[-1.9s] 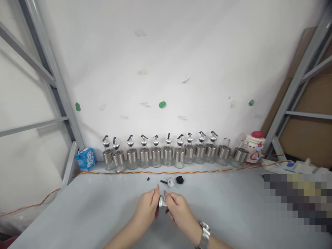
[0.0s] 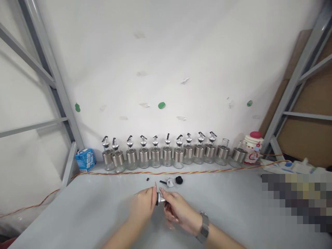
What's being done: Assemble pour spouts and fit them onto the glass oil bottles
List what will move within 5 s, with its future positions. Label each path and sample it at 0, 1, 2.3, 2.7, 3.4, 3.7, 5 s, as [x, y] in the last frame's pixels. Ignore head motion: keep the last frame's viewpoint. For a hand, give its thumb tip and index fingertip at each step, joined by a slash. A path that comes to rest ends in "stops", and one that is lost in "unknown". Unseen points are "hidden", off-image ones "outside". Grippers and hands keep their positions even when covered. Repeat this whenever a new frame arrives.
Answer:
silver pour spout body: [161, 198] [159, 196] [166, 183] [162, 196] stops
black rubber spout stopper: [157, 199] [154, 197] [144, 184] [148, 183] stops
black spout flip lever: [165, 203] [164, 194] hidden [167, 194] [163, 195] [162, 192] [164, 200]
left hand: [154, 189]/[155, 198] [152, 186]/[154, 200] [147, 180]/[143, 180] [165, 202]/[163, 196] [167, 199]/[167, 205] [163, 196]/[164, 199] [163, 202]/[163, 190]
right hand: [161, 188]/[162, 203] [161, 197]/[163, 206] [170, 179]/[170, 190] [166, 183]/[165, 197] [165, 184]/[165, 198] [172, 178]/[168, 196] [164, 189]/[168, 198]

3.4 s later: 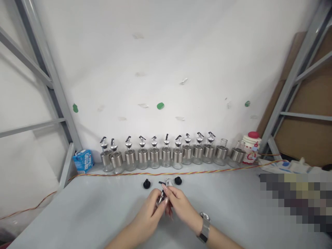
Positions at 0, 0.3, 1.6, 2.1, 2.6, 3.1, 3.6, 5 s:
silver pour spout body: [161, 198] [159, 195] [160, 196] [154, 194] [159, 195] [162, 195] [161, 196] [158, 196]
black spout flip lever: [162, 196] [161, 193] [163, 200] [158, 188] [158, 192] stops
left hand: [166, 200]/[166, 206] [162, 197]/[163, 200] [162, 203]/[162, 190] [152, 181]/[157, 205] [163, 197]/[162, 200] [160, 188]/[163, 197] [164, 200]/[162, 200] [161, 194]/[157, 204]
right hand: [164, 185]/[164, 199] [171, 178]/[167, 197] [163, 190]/[167, 198] [159, 199]/[163, 204] [164, 187]/[168, 196] [165, 186]/[167, 196] [164, 188]/[169, 196] [164, 196]/[168, 200]

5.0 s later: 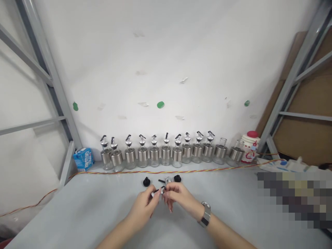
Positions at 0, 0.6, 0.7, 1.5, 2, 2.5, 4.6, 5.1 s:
left hand: [160, 191]/[157, 201] [160, 192]/[157, 202] [160, 192]/[157, 201] [158, 189]/[156, 198] [166, 201]/[164, 198] [158, 198]/[161, 195] unknown
right hand: [164, 194]/[167, 197] [165, 197]/[166, 203] [165, 198]/[166, 203] [163, 187]/[164, 197] [164, 182]/[166, 193] [164, 181]/[162, 192] [156, 198]/[157, 187] [156, 198]/[156, 188]

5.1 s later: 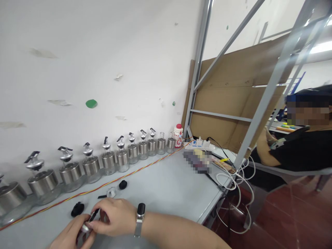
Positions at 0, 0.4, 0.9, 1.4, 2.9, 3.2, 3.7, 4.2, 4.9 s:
silver pour spout body: [87, 225] [87, 227] [90, 227] [91, 234] [87, 227] [87, 225] [94, 228] [92, 226] [89, 228]
black spout flip lever: [93, 215] [94, 215] [97, 214] [99, 217] [112, 195] [111, 202] hidden hidden hidden
right hand: [89, 228]/[91, 213] [90, 228]/[92, 213] [93, 229]/[95, 206] [96, 225]/[98, 215] [112, 189]/[110, 198] [108, 193]/[107, 195] [98, 205]/[105, 218] [99, 204]/[107, 212] [99, 208]/[100, 220]

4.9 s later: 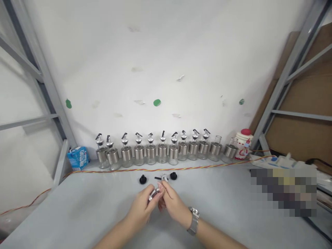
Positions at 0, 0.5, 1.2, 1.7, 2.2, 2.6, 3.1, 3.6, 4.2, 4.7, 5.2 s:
silver pour spout body: [154, 194] [155, 191] [151, 191] [128, 178] [133, 177] [135, 177] [139, 185] stops
glass oil bottle with steel sleeve: [173, 154] [173, 154] [173, 154] [173, 154] [173, 154] [173, 154] [173, 154] [174, 153] [168, 159] [146, 180] [153, 192]
assembled silver and black pour spout: [174, 138] [174, 138] [174, 138] [174, 138] [174, 138] [174, 138] [174, 138] [174, 138] [174, 151] [170, 167] [176, 168]
left hand: [160, 193]/[156, 200] [154, 179]/[157, 198] [154, 182]/[154, 198] [133, 169]/[134, 179] [139, 174]/[139, 175] [138, 176]/[139, 174] [137, 174]/[131, 167] [139, 176]/[138, 167] [151, 186]/[144, 166] [138, 186]/[144, 170] [153, 207]/[156, 186]
right hand: [159, 184]/[159, 194] [159, 182]/[158, 191] [156, 185]/[158, 197] [169, 173]/[169, 180] [173, 179]/[169, 179] [173, 177]/[170, 175] [176, 173]/[174, 166] [172, 152]/[179, 145] [163, 165]/[172, 154] [165, 169]/[166, 169] [168, 169]/[172, 171]

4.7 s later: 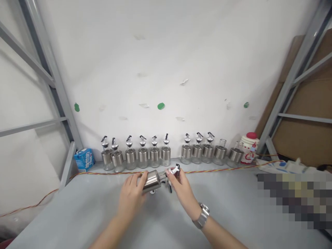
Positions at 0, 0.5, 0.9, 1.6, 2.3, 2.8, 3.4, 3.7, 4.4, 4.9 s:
glass oil bottle with steel sleeve: [150, 183] [158, 196] [154, 186] [153, 186] [153, 198] [153, 198] [160, 203] [154, 207] [150, 202] [131, 171]
left hand: [143, 189]/[148, 173] [158, 211]/[160, 190] [144, 195]/[151, 178] [146, 196]/[150, 177] [153, 219]/[155, 199] [154, 213]/[158, 198] [162, 219]/[162, 200] [144, 212]/[165, 220] [141, 209]/[156, 216] [142, 176]/[136, 171]
right hand: [170, 172]/[170, 172] [172, 173]/[177, 174] [170, 169]/[175, 177] [171, 172]/[171, 170] [172, 174]/[176, 176] [172, 176]/[170, 166] [172, 171]/[178, 176] [177, 180]/[175, 176] [174, 174]/[172, 174] [173, 168]/[174, 176]

